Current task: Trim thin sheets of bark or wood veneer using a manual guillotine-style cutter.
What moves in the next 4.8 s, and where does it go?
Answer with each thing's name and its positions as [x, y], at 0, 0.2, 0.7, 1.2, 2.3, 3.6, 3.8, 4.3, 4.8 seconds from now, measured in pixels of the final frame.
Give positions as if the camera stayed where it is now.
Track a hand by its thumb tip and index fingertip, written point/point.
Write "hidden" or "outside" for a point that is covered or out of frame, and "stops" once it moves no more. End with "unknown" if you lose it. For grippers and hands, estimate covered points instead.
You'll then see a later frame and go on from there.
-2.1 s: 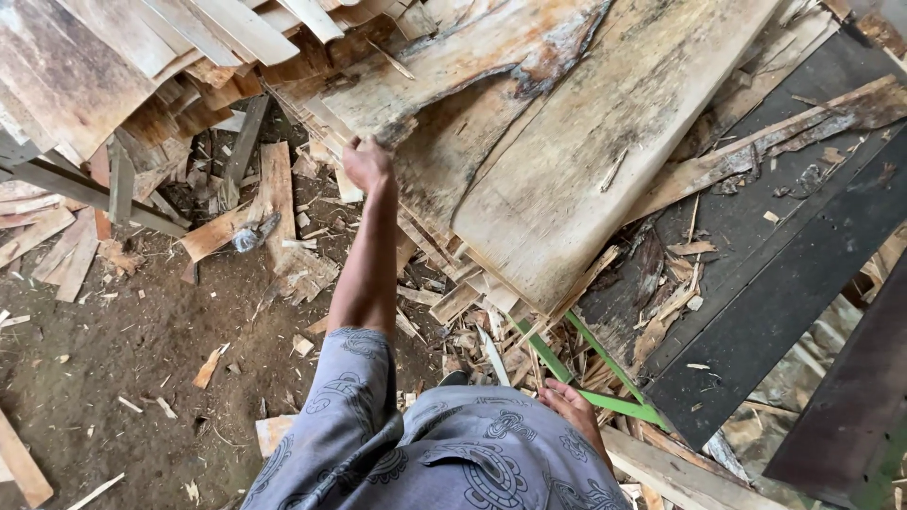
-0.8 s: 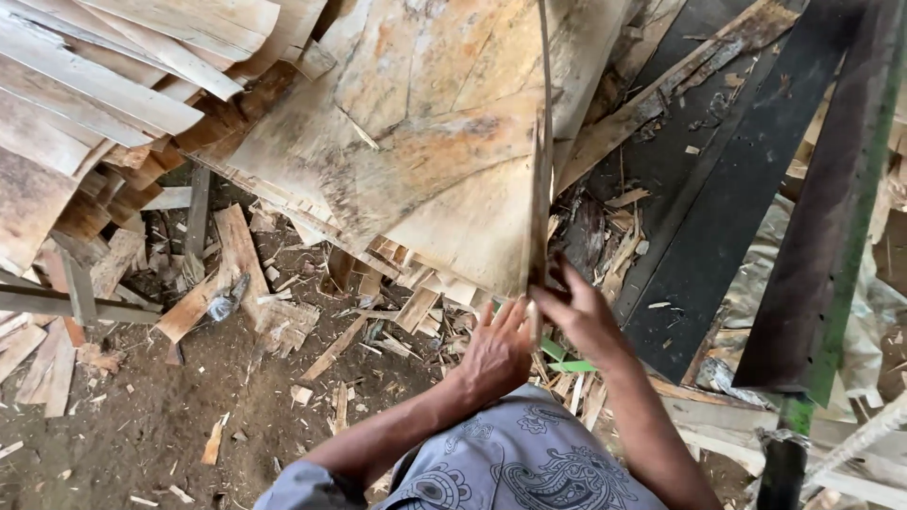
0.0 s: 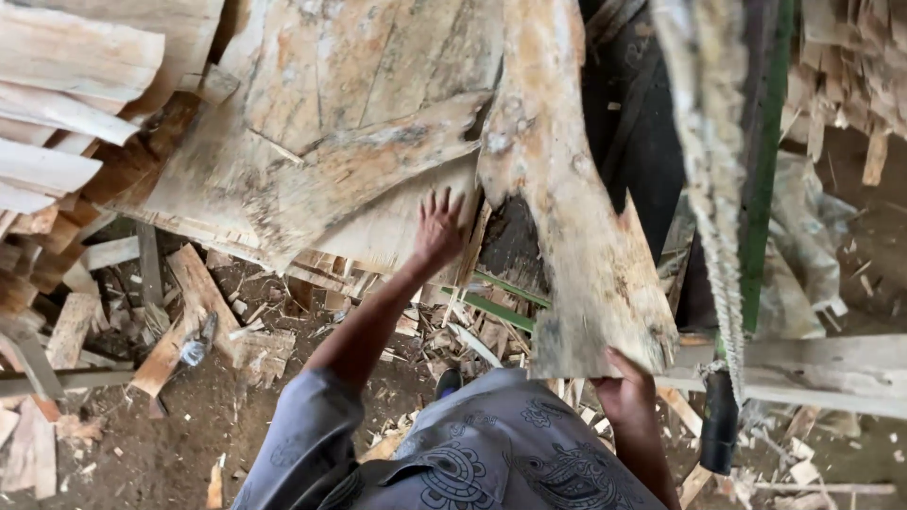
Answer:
long orange-streaked veneer strip: [553, 156] [563, 214] [570, 229] [568, 205] [618, 192] [635, 178] [631, 178] [618, 177] [607, 165]
short forked veneer piece: [361, 170] [361, 170] [353, 183] [350, 142] stops
green cutter blade arm with black handle: [751, 156] [751, 156] [751, 156] [751, 156] [785, 195] [735, 176] [739, 180] [719, 195] [772, 200]
left hand: [469, 226]/[463, 192] [467, 206]/[466, 175] [440, 131]/[433, 124] [544, 304]/[533, 293] [562, 357]/[561, 342] [577, 299]/[585, 273] [574, 304]/[583, 277] [559, 292]/[576, 271] [599, 303]/[578, 257]
right hand: [614, 352]/[605, 345] [610, 409]/[615, 387] [649, 479]/[643, 469] [604, 444]/[604, 417] [715, 426]/[689, 408] [670, 410]/[692, 386] [675, 418]/[691, 390] [633, 410]/[652, 389] [651, 408]/[673, 379]

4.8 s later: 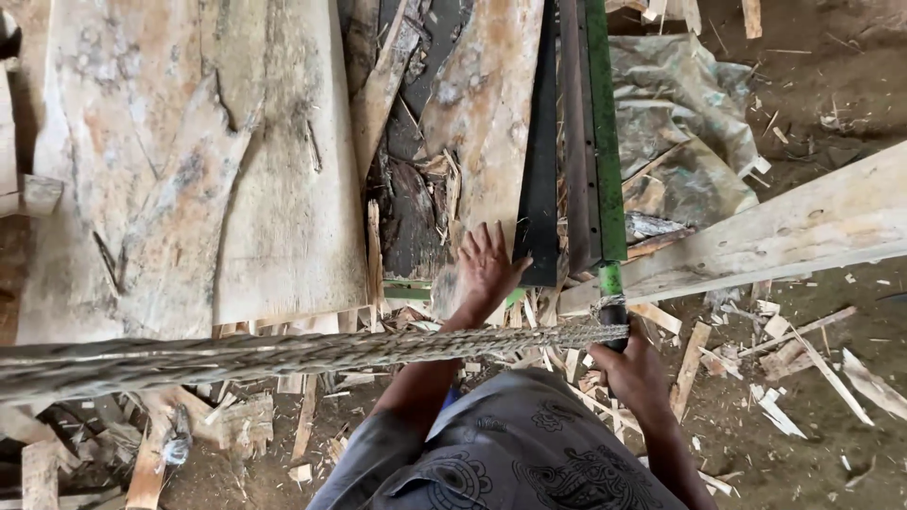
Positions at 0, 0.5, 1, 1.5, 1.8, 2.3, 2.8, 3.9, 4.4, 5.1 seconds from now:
long orange-streaked veneer strip: [485, 120] [484, 62] [504, 130] [507, 141] [518, 138] [520, 140] [525, 145] [515, 141] [517, 142] [523, 139]
green cutter blade arm with black handle: [592, 135] [593, 119] [591, 136] [588, 142] [587, 142] [588, 145] [589, 157] [583, 141] [584, 136] [588, 150]
left hand: [526, 259]/[492, 221] [478, 229]/[478, 207] [472, 251]/[470, 235] [483, 299]/[473, 261] [496, 287]/[480, 246] [496, 280]/[482, 240] [503, 276]/[489, 237] [499, 280]/[486, 246] [494, 285]/[483, 248] [500, 273]/[491, 237]
right hand: [593, 349]/[606, 312] [589, 351]/[584, 338] [588, 347]/[604, 314] [591, 346]/[604, 319] [595, 348]/[608, 313] [598, 348]/[608, 314] [600, 349]/[612, 307] [602, 352]/[616, 305] stops

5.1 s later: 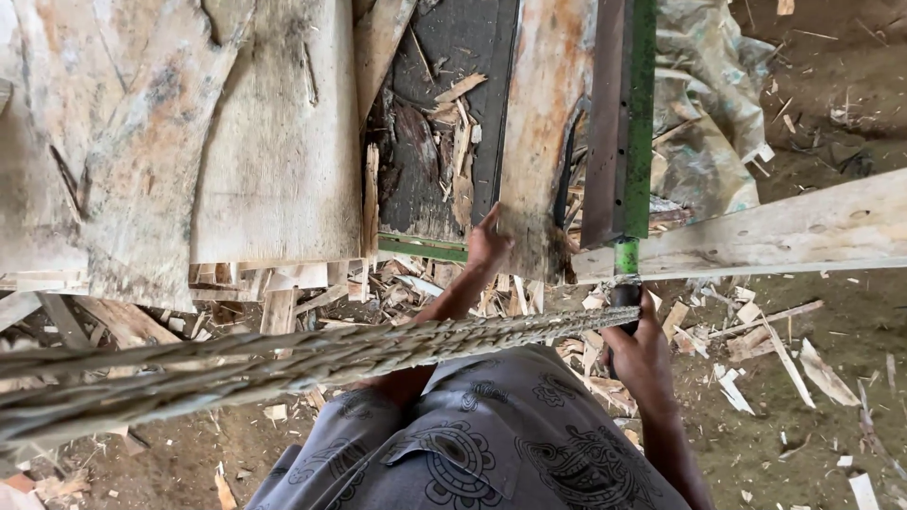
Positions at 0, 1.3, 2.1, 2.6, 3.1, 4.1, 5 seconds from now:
long orange-streaked veneer strip: [546, 99] [541, 117] [531, 132] [532, 138] [527, 92] [399, 129] [287, 170]
green cutter blade arm with black handle: [621, 120] [595, 149] [613, 171] [591, 171] [610, 125] [624, 94] [621, 124]
left hand: [502, 242]/[497, 203] [494, 232]/[497, 202] [506, 191]/[509, 182] [503, 180]/[506, 166] [475, 219]/[486, 196] [377, 247]/[404, 234] [271, 216]/[268, 219]
right hand: [606, 329]/[628, 288] [576, 323]/[598, 291] [600, 323]/[615, 296] [565, 315]/[583, 300] [588, 315]/[611, 293] [600, 307]/[628, 273] [603, 326]/[626, 289]

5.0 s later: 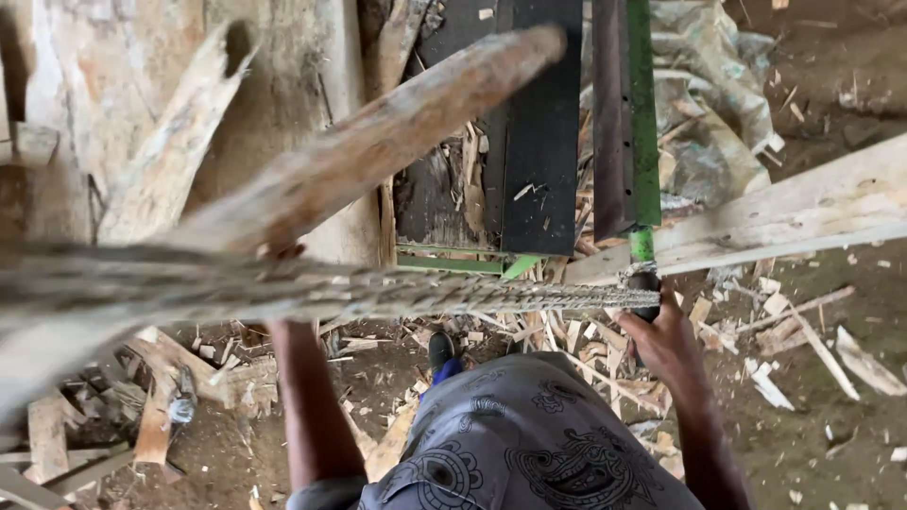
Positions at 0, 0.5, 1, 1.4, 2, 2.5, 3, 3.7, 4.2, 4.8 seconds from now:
long orange-streaked veneer strip: [305, 184] [309, 135] [312, 127] [294, 121] [447, 134] [440, 133] [543, 98] [539, 86] [543, 107] [539, 102]
green cutter blade arm with black handle: [624, 116] [636, 139] [619, 149] [631, 130] [628, 76] [624, 85] [628, 103] [607, 94] [608, 115] [589, 130]
left hand: [291, 228]/[289, 232] [249, 164]/[245, 153] [263, 151]/[249, 132] [242, 143]/[234, 124] [410, 204]/[387, 184] [430, 305]/[433, 292] [513, 238]/[490, 212] [513, 207]/[505, 167] [524, 201]/[506, 167] [512, 203]/[505, 159]
right hand: [620, 316]/[642, 279] [639, 318]/[659, 285] [610, 318]/[625, 292] [630, 311]/[638, 295] [623, 307]/[641, 275] [611, 311]/[630, 282] [608, 316]/[624, 283] [605, 316]/[626, 281] [611, 312]/[634, 275] [586, 317]/[606, 291]

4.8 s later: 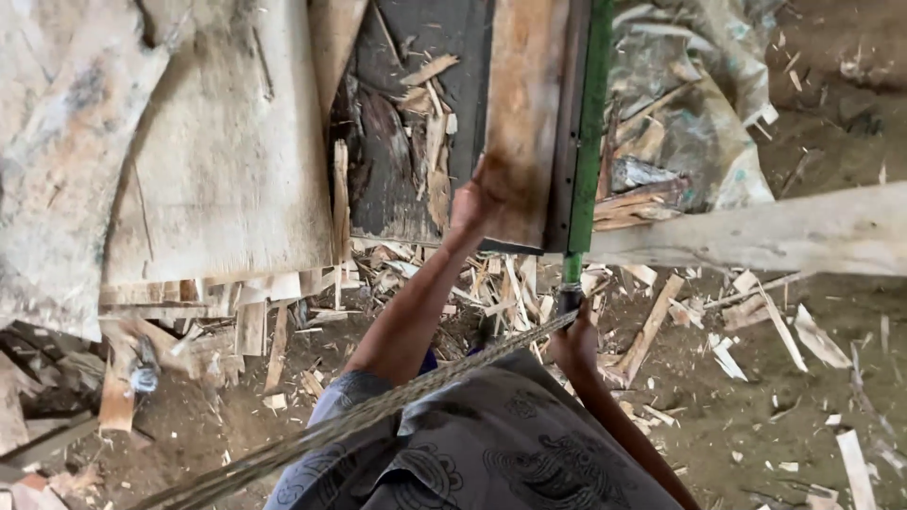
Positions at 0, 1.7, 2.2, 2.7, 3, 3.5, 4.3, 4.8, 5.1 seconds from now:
long orange-streaked veneer strip: [524, 99] hidden outside outside outside outside hidden hidden hidden
short forked veneer piece: [71, 149] [71, 149] [78, 157] [98, 151] [266, 169] [302, 152] [417, 115] [527, 110] [533, 114]
green cutter blade arm with black handle: [581, 125] hidden hidden hidden [596, 44] [600, 88] [617, 120] [608, 135] [601, 139]
left hand: [489, 205]/[485, 156] outside [111, 287]/[76, 309] [134, 302]/[137, 284] [321, 298]/[340, 288] [350, 270]/[361, 267] [421, 250]/[417, 229] [500, 199]/[488, 184] [507, 196]/[490, 191]

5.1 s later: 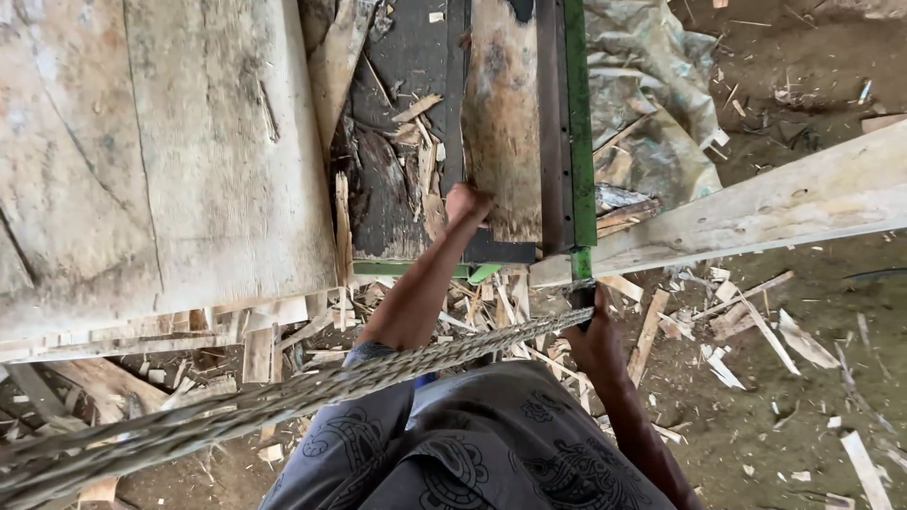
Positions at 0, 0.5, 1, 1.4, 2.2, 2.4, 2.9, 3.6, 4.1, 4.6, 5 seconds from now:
short forked veneer piece: [503, 120] [504, 117] [483, 121] [453, 112] [475, 127] [481, 130] [492, 126] [497, 138] [472, 137] [392, 219] [421, 181]
green cutter blade arm with black handle: [567, 125] [580, 126] [563, 132] [561, 133] [560, 131] [563, 133] [551, 139] [552, 161] [544, 139] [554, 154] [581, 153]
left hand: [491, 195]/[475, 194] [488, 196]/[482, 199] [466, 204]/[459, 207] [492, 217]/[453, 185] [439, 188]/[443, 188] [453, 200]/[443, 165] [479, 185]/[460, 147] [477, 184]/[463, 150] [454, 210]/[451, 189] [298, 223]/[304, 214] [331, 161]/[348, 146]
right hand: [569, 322]/[595, 282] [600, 308]/[607, 279] [571, 326]/[583, 298] [573, 325]/[587, 295] [564, 328]/[574, 299] [568, 328]/[584, 294] [563, 321]/[581, 288] [563, 308]/[563, 297] [562, 327]/[572, 301] [572, 318]/[581, 298] [598, 315]/[602, 292]

